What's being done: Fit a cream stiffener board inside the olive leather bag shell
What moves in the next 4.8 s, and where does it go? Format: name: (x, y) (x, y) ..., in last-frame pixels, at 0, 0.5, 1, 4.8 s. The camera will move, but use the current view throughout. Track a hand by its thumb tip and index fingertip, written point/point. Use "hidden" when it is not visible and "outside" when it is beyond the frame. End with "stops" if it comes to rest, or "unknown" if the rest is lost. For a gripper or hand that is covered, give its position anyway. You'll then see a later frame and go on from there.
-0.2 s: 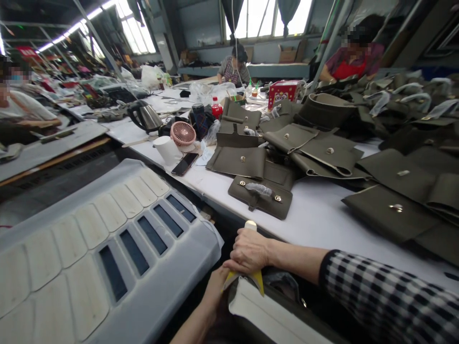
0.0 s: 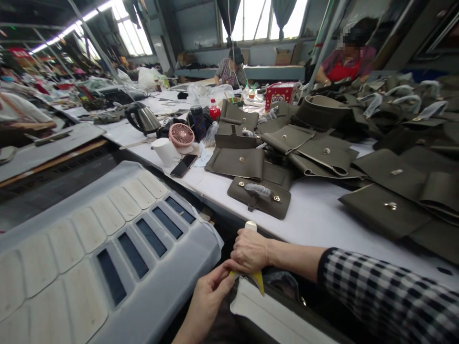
olive leather bag shell with cream stiffener board: (276, 320) (272, 326) (287, 338) hidden
yellow pointed scraper tool: (249, 268) (257, 274) (268, 293) hidden
left hand: (232, 274)/(237, 267) (242, 283)/(240, 297) (239, 263)/(254, 277) unknown
right hand: (227, 265)/(242, 262) (230, 266)/(247, 267) (245, 270)/(261, 283) unknown

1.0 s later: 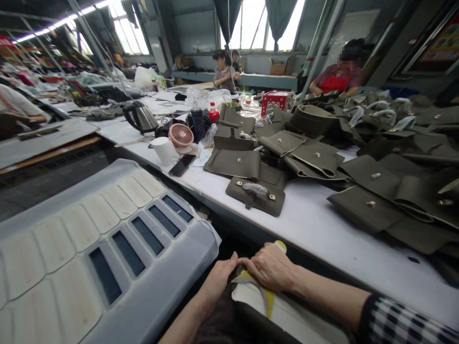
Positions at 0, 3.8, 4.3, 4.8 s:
olive leather bag shell with cream stiffener board: (283, 317) hidden (317, 326) (298, 324)
yellow pointed scraper tool: (265, 282) hidden hidden (356, 247)

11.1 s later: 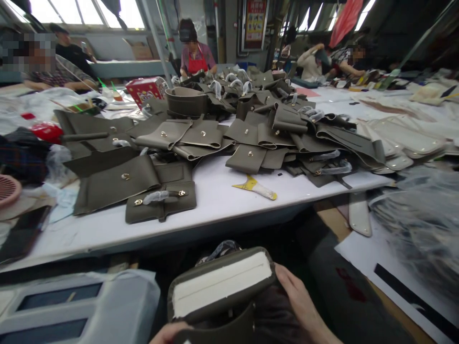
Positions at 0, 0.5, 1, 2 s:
olive leather bag shell with cream stiffener board: (221, 285) (220, 265) stops
olive leather base panel with white corner tabs: hidden (232, 298) (222, 281) (225, 280)
right hand: (276, 267)/(265, 265) (279, 270)/(278, 278) (262, 253)/(269, 265) (261, 253)/(274, 267)

